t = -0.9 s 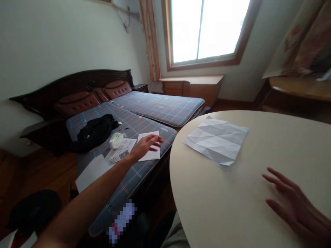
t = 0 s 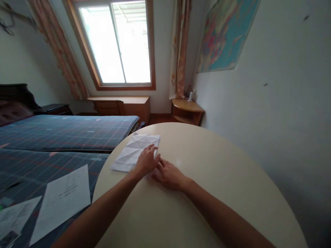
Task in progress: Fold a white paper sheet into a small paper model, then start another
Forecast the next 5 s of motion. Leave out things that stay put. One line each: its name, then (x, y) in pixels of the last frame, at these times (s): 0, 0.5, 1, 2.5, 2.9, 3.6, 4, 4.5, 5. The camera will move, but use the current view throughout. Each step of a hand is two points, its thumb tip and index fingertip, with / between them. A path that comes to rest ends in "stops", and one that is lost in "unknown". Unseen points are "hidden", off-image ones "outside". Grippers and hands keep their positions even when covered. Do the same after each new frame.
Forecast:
creased white paper sheet: (134, 152) (134, 152) (134, 152) hidden (180, 158) (188, 168) stops
left hand: (157, 154)/(156, 148) (180, 160)/(180, 152) (181, 160)/(180, 151) unknown
right hand: (154, 174)/(153, 163) (188, 162)/(189, 152) unknown

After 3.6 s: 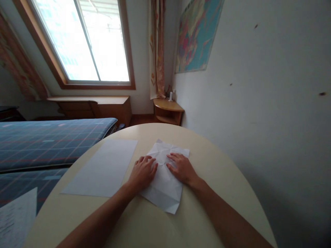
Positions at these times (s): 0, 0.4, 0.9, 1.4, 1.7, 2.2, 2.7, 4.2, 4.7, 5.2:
creased white paper sheet: (163, 174) (162, 174) (162, 175) (161, 177) (160, 177) (161, 178) (161, 175) (158, 154) (158, 157) (159, 163)
left hand: (156, 164)/(156, 160) (135, 161)/(136, 155) (135, 162)/(141, 155) (138, 172)/(151, 170) (136, 172)/(147, 169) (138, 174)/(147, 170) (139, 170)/(146, 170) (140, 162)/(139, 155) (150, 170)/(154, 158) (155, 177)/(157, 164)
right hand: (167, 163)/(167, 155) (169, 165)/(165, 158) (168, 164)/(165, 160) (166, 172)/(162, 168) (166, 175)/(161, 169) (168, 173)/(161, 169) (170, 167)/(164, 168) (177, 158)/(177, 158) (176, 160)/(175, 155) (172, 163)/(169, 153)

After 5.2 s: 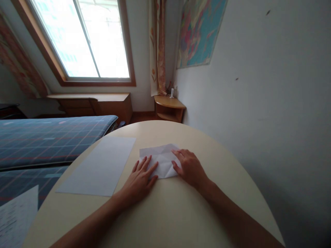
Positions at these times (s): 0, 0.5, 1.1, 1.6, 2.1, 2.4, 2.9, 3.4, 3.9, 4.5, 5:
creased white paper sheet: (161, 161) (163, 165) (163, 169) (160, 174) (158, 175) (159, 174) (162, 170) (161, 163) stops
left hand: (156, 176)/(158, 163) (162, 185)/(163, 167) (161, 179)/(158, 165) (159, 181)/(159, 163) (160, 181)/(157, 162) (158, 178)/(153, 161) (157, 189)/(166, 173) (154, 176)/(158, 174) (156, 175)/(159, 176) (157, 175)/(160, 177) (156, 175)/(158, 179)
right hand: (174, 162)/(171, 151) (162, 177)/(158, 161) (165, 176)/(167, 157) (160, 184)/(158, 163) (162, 179)/(158, 162) (162, 177)/(162, 160) (164, 174)/(165, 158) (166, 181)/(162, 175) (165, 173)/(163, 174) (164, 175)/(163, 177) (165, 176)/(163, 178)

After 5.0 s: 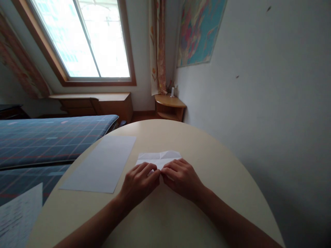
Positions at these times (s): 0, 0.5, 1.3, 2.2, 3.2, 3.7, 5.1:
creased white paper sheet: (160, 161) (161, 160) (163, 159) (165, 157) (165, 155) (165, 158) (159, 154)
left hand: (156, 173)/(158, 177) (156, 172)/(157, 177) (153, 171)/(156, 173) (145, 165)/(147, 167) (150, 168)/(154, 161) (157, 171)/(159, 173) (147, 163)/(149, 163)
right hand: (164, 174)/(163, 175) (166, 172)/(165, 174) (168, 170)/(168, 172) (173, 165)/(173, 166) (175, 165)/(173, 167) (167, 171)/(166, 174) (180, 161)/(178, 163)

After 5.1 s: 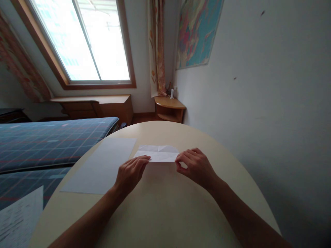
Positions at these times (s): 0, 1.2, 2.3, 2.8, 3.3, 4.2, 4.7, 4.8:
creased white paper sheet: (159, 154) (161, 159) (162, 160) (162, 153) (166, 162) (167, 171) (164, 159) (163, 158)
left hand: (147, 163)/(149, 163) (154, 172)/(159, 169) (147, 166)/(151, 164) (147, 160)/(146, 159) (152, 161)/(149, 160) (148, 161)/(152, 159) (148, 158)/(144, 147) (148, 158)/(146, 149)
right hand: (180, 161)/(178, 163) (166, 177)/(167, 176) (179, 167)/(170, 163) (176, 155)/(176, 154) (177, 154)/(177, 152) (179, 157)/(177, 156) (179, 153)/(179, 145) (179, 153)/(180, 145)

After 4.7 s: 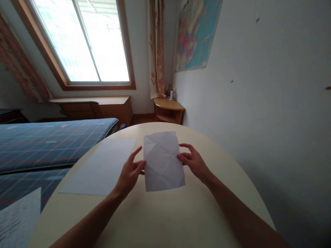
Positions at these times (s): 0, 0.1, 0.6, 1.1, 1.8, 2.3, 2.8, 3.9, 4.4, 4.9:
creased white paper sheet: (163, 161) (162, 160) (162, 160) (163, 165) (164, 168) (167, 179) (166, 184) (166, 186) (157, 181) (157, 185)
left hand: (148, 160)/(143, 149) (147, 160)/(146, 150) (150, 164)/(149, 156) (148, 163)/(150, 161) (151, 165)/(149, 159) (155, 166)/(154, 166) (154, 165)/(155, 166) (154, 166)/(154, 166) (148, 161)/(152, 160) (152, 163)/(154, 167)
right hand: (178, 155)/(178, 147) (178, 155)/(179, 147) (176, 160)/(175, 150) (176, 159)/(175, 158) (172, 160)/(171, 160) (169, 161)/(168, 161) (169, 161)/(168, 164) (169, 161)/(170, 165) (167, 163)/(171, 167) (169, 160)/(169, 164)

